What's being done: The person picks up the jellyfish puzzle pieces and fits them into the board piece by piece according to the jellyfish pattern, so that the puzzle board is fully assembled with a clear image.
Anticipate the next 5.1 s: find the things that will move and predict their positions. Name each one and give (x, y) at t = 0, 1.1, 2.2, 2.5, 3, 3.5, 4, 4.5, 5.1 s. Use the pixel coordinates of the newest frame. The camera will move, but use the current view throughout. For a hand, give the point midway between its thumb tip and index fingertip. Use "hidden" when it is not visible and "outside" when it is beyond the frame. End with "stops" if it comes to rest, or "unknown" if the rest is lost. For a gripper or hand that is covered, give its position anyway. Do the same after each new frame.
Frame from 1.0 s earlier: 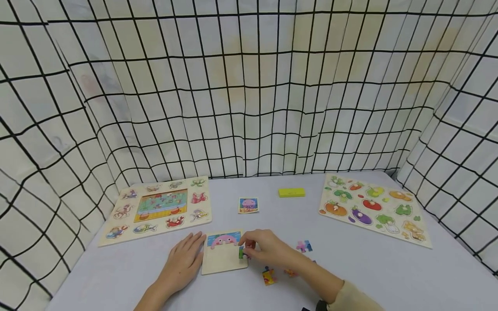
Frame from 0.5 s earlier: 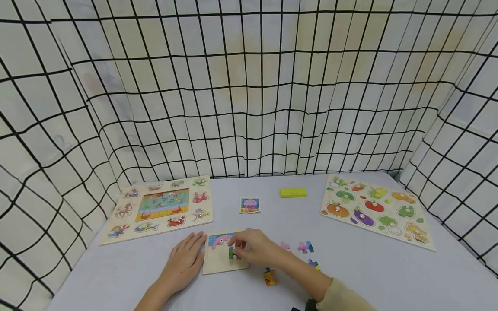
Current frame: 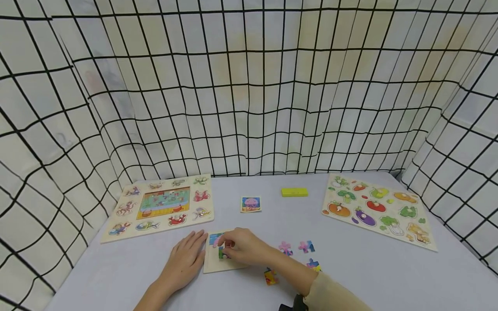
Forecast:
green and pink seaweed jigsaw piece: (223, 252) (212, 250) stops
right hand: (211, 248) (203, 245) (204, 244) (209, 241) (220, 232) (236, 228) (250, 231) (262, 240) (268, 244)

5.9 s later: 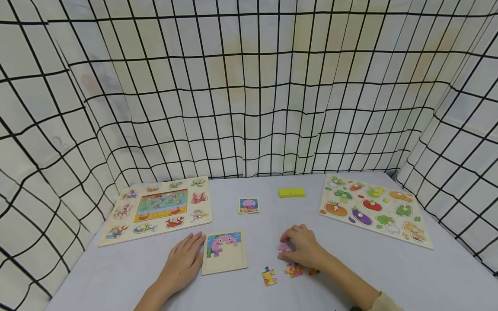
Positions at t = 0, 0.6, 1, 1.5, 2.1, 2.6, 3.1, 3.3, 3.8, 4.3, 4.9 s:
pink and purple jellyfish jigsaw piece: (284, 249) (284, 248) (284, 247) (283, 248) (278, 244) (266, 234) (253, 231) (245, 233) (234, 239) (227, 243) (224, 247)
right hand: (270, 249) (270, 247) (271, 244) (272, 242) (266, 236) (254, 228) (241, 225) (234, 227) (224, 232) (217, 238) (215, 241)

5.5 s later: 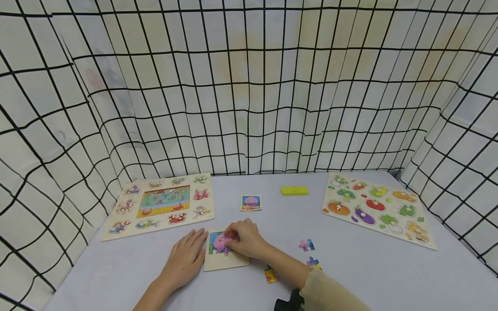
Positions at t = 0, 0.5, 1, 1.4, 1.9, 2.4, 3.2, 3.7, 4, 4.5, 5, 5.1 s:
right hand: (216, 239) (216, 239) (214, 236) (217, 232) (230, 227) (244, 224) (276, 222) (293, 227) (297, 233) (294, 242) stops

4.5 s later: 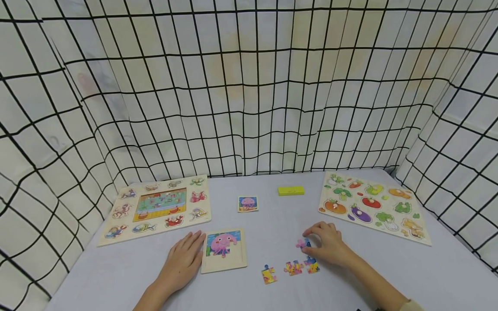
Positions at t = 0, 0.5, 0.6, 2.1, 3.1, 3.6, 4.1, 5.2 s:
pink and blue jigsaw piece: (303, 244) (303, 244) (303, 244) (299, 239) (274, 232) (258, 233) (245, 237) (235, 246)
right hand: (291, 242) (293, 245) (293, 244) (290, 238) (264, 231) (249, 232) (237, 235) (226, 244)

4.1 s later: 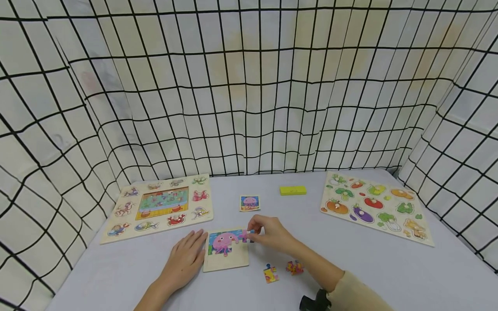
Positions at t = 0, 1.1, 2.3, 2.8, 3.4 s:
pink and blue jigsaw piece: (247, 236) (237, 245) stops
right hand: (239, 234) (228, 242) (227, 242) (228, 238) (238, 234)

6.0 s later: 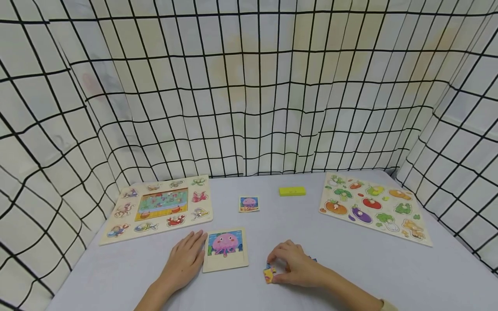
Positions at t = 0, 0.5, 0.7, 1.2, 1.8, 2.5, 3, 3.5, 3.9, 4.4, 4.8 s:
yellow jigsaw piece with blue tab: (270, 275) (270, 276) (269, 274) (263, 264) (248, 258) (228, 259) (216, 259) (213, 260) stops
right hand: (259, 270) (259, 268) (258, 265) (252, 256) (238, 251) (218, 254) (207, 252) (203, 253) (202, 254) (204, 257) (205, 258)

